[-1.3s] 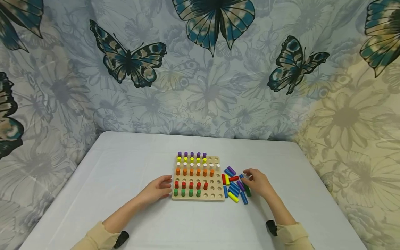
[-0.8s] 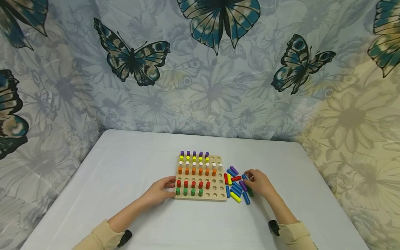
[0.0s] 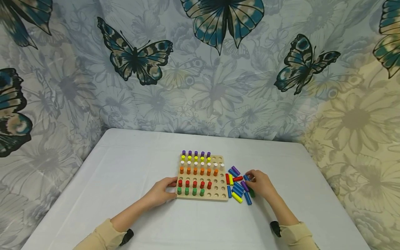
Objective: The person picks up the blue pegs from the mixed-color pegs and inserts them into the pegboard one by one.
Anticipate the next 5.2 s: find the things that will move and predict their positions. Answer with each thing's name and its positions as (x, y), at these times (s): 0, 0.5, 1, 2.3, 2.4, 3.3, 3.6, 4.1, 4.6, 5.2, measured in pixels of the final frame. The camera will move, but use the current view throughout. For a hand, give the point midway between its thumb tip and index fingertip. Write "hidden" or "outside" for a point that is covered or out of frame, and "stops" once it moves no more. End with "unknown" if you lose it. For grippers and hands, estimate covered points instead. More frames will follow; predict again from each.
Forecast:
blue wooden peg: (246, 178) (246, 178) (245, 176) (217, 171) (214, 172) (196, 174) (192, 174) (185, 175) stops
right hand: (252, 180) (252, 179) (250, 178) (222, 172) (220, 173) (201, 174) (197, 174) (191, 175) (188, 175) (186, 176)

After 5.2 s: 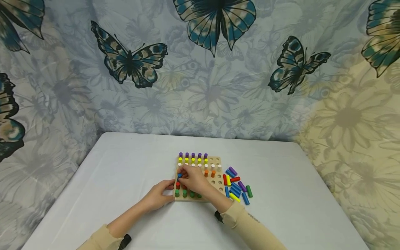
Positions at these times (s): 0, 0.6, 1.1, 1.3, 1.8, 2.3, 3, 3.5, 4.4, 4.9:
right hand: (183, 177) (182, 179) (184, 179) (185, 178) (195, 177) (206, 175) (220, 174) (230, 173) (240, 178) (241, 183)

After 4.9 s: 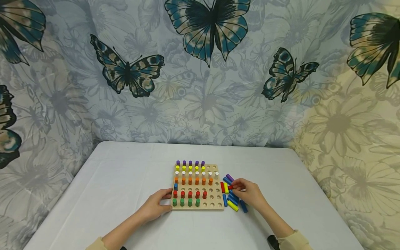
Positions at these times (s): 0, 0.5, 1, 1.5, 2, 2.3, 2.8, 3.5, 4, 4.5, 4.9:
blue wooden peg: (233, 194) (232, 192) (231, 192) (232, 192) (232, 192) (231, 190) (229, 187) (224, 185) (218, 184) (210, 184) (203, 183)
right hand: (238, 189) (237, 191) (237, 192) (237, 194) (236, 193) (236, 192) (234, 189) (229, 186) (223, 184) (215, 184) (208, 182)

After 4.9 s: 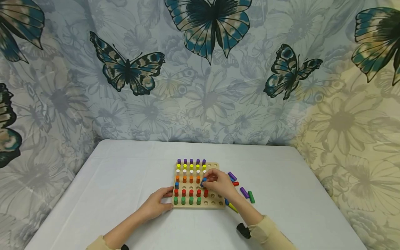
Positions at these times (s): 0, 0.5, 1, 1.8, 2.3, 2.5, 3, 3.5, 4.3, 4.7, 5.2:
blue wooden peg: (204, 181) (197, 181) (191, 183) (185, 184) stops
right hand: (209, 181) (201, 181) (195, 184) (189, 184) (189, 185) (189, 185) (189, 185) (193, 184) (206, 183) (214, 183) (222, 184)

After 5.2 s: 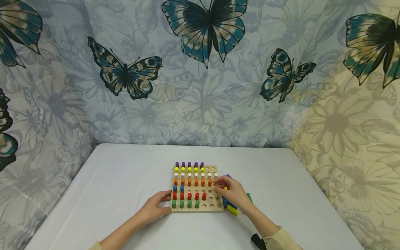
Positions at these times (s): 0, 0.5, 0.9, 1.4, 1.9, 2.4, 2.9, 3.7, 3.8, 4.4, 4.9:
blue wooden peg: (231, 200) (231, 200) (231, 200) (231, 200) (230, 197) (231, 196) (230, 194) (225, 188) (224, 188) (215, 184) (210, 183)
right hand: (219, 187) (231, 190) (235, 194) (236, 197) (235, 198) (235, 198) (235, 195) (229, 190) (228, 190) (219, 186) (214, 185)

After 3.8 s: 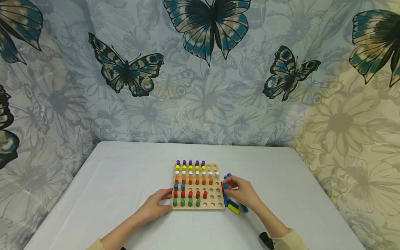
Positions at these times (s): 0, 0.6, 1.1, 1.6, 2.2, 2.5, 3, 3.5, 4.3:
blue wooden peg: (225, 187) (217, 183) (211, 182) (203, 183) (196, 184) (193, 185) stops
right hand: (229, 189) (220, 185) (215, 184) (208, 184) (199, 185) stops

